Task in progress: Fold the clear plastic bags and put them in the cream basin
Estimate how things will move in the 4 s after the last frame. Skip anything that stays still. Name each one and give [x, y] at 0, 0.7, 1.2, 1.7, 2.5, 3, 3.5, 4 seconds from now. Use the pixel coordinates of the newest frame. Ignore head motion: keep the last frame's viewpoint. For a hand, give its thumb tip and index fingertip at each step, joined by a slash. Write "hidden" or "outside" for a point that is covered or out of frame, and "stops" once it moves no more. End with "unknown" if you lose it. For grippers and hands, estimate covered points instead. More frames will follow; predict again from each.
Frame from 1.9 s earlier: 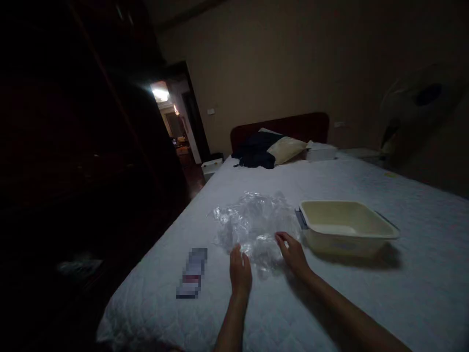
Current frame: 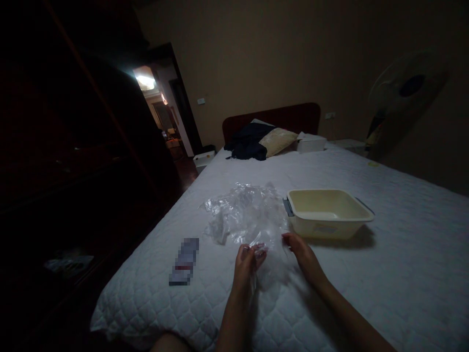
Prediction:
clear plastic bag: [272, 267] [281, 283] [285, 282] [284, 279] [287, 280] [287, 281] [284, 281] [287, 279]
left hand: [254, 246]/[253, 249] [241, 261]/[252, 262] [258, 266]/[257, 262] [258, 247]/[260, 242] [262, 258]/[267, 254] [275, 270]/[276, 262] [258, 268]/[259, 261] [256, 259]/[260, 251]
right hand: [286, 239]/[283, 237] [291, 250]/[286, 247] [290, 244]/[283, 233] [292, 265]/[285, 252] [294, 251]/[290, 242] [299, 269]/[294, 261] [300, 267]/[295, 260] [308, 256]/[301, 245]

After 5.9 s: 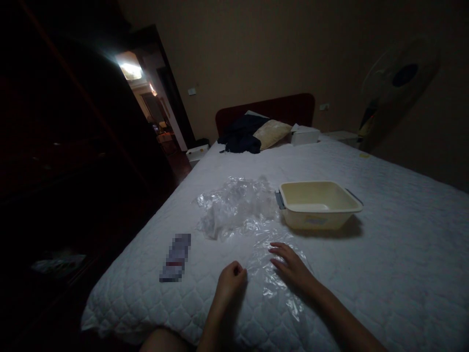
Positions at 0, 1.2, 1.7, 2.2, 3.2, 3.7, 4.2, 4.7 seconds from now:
clear plastic bag: [270, 268] [279, 265] [280, 264] [278, 268] [273, 268] [276, 269] [287, 271] [287, 271]
left hand: [244, 270]/[242, 276] [256, 255]/[255, 261] [252, 265]/[255, 266] [253, 254]/[256, 243] [252, 258]/[258, 250] [250, 254]/[255, 249] [282, 274]/[287, 261] [281, 276]/[286, 264]
right hand: [275, 260]/[269, 252] [297, 242]/[296, 242] [255, 257]/[254, 254] [265, 251]/[265, 252] [271, 254]/[268, 245] [292, 250]/[288, 245] [308, 274]/[301, 265] [307, 268]/[307, 270]

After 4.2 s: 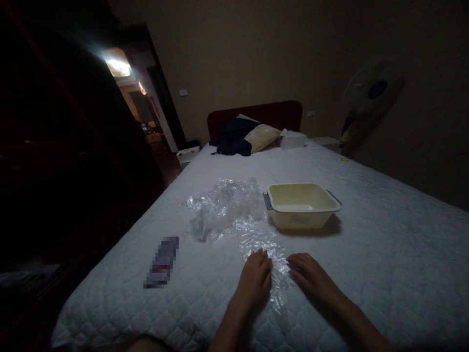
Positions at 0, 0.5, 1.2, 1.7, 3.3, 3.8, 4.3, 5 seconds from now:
clear plastic bag: [273, 269] [273, 269] [272, 269] [269, 268] [267, 269] [268, 272] [268, 280] [268, 280]
left hand: [268, 273]/[274, 260] [268, 274]/[273, 262] [267, 274]/[273, 261] [253, 266]/[260, 263] [244, 237]/[241, 235] unknown
right hand: [292, 271]/[286, 263] [292, 266]/[291, 268] [279, 255]/[278, 250] [281, 252]/[280, 248] [274, 232]/[274, 231] [277, 234]/[277, 233] [284, 243]/[282, 242] [288, 252]/[281, 253]

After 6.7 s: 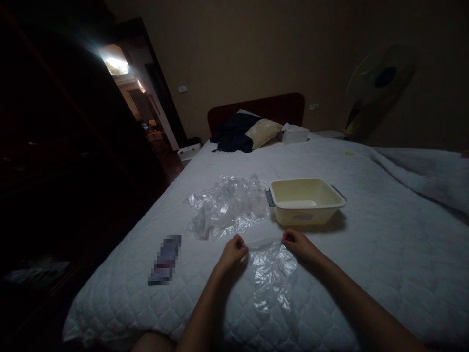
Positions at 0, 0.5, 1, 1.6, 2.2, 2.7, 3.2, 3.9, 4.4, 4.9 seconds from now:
clear plastic bag: [273, 272] [272, 270] [274, 278] [276, 285] [275, 284] [278, 284] [281, 283] [270, 274] [261, 258] [264, 257]
right hand: [284, 242]/[284, 242] [283, 239]/[281, 234] [289, 246]/[284, 239] [302, 268]/[294, 266] [286, 271]/[276, 255] [294, 292]/[285, 265] [303, 256]/[300, 251] [285, 252]/[287, 252] [279, 242]/[278, 236] [282, 242]/[283, 244]

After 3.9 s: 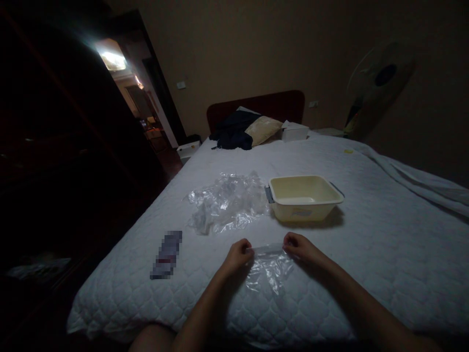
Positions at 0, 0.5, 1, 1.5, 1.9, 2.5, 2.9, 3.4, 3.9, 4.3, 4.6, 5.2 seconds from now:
clear plastic bag: [269, 268] [260, 253] [264, 252] [265, 254] [265, 257] [267, 263] [265, 263] [268, 262] [275, 261] [273, 263] [264, 266] [258, 263]
left hand: [253, 254]/[252, 252] [249, 246]/[246, 242] [247, 246]/[246, 246] [247, 251]/[247, 246] [242, 253]/[247, 252] [253, 264]/[259, 250] [261, 276]/[262, 257] [251, 269]/[253, 253] [265, 255]/[266, 249] [265, 258]/[264, 254] [262, 258]/[260, 257] [255, 251]/[253, 256]
right hand: [284, 247]/[286, 247] [278, 238]/[277, 231] [281, 238]/[281, 239] [284, 245]/[282, 236] [289, 247]/[284, 247] [284, 258]/[273, 247] [273, 277]/[267, 253] [287, 264]/[281, 245] [289, 265]/[288, 276] [277, 265]/[277, 273] [272, 256]/[273, 255] [264, 243]/[263, 238]

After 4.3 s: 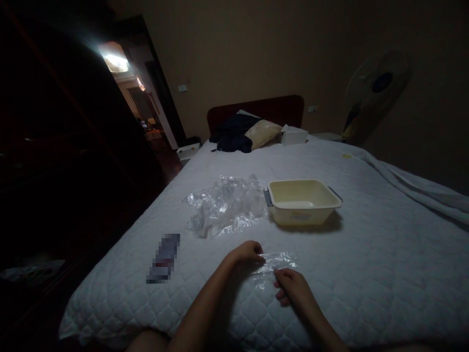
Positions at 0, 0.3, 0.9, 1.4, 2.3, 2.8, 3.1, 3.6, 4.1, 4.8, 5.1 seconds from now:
clear plastic bag: [271, 267] [262, 270] [256, 267] [256, 266] [255, 267] [256, 272] [254, 271] [249, 271] [254, 262] [255, 261] [254, 256]
left hand: [263, 262]/[263, 258] [260, 262]/[259, 260] [253, 255]/[251, 260] [254, 256]/[255, 260] [254, 258]/[254, 258] [255, 260]/[256, 259] [253, 262]/[249, 248] [245, 261]/[250, 259] [246, 256]/[244, 253] [242, 253]/[243, 246] [244, 255]/[250, 251]
right hand: [275, 269]/[275, 277] [270, 260]/[271, 259] [262, 247]/[261, 242] [261, 258]/[259, 247] [261, 263]/[259, 253] [259, 260]/[257, 260] [260, 257]/[258, 260] [255, 258]/[254, 259] [263, 254]/[264, 255] [264, 256]/[265, 257] [263, 252]/[263, 252]

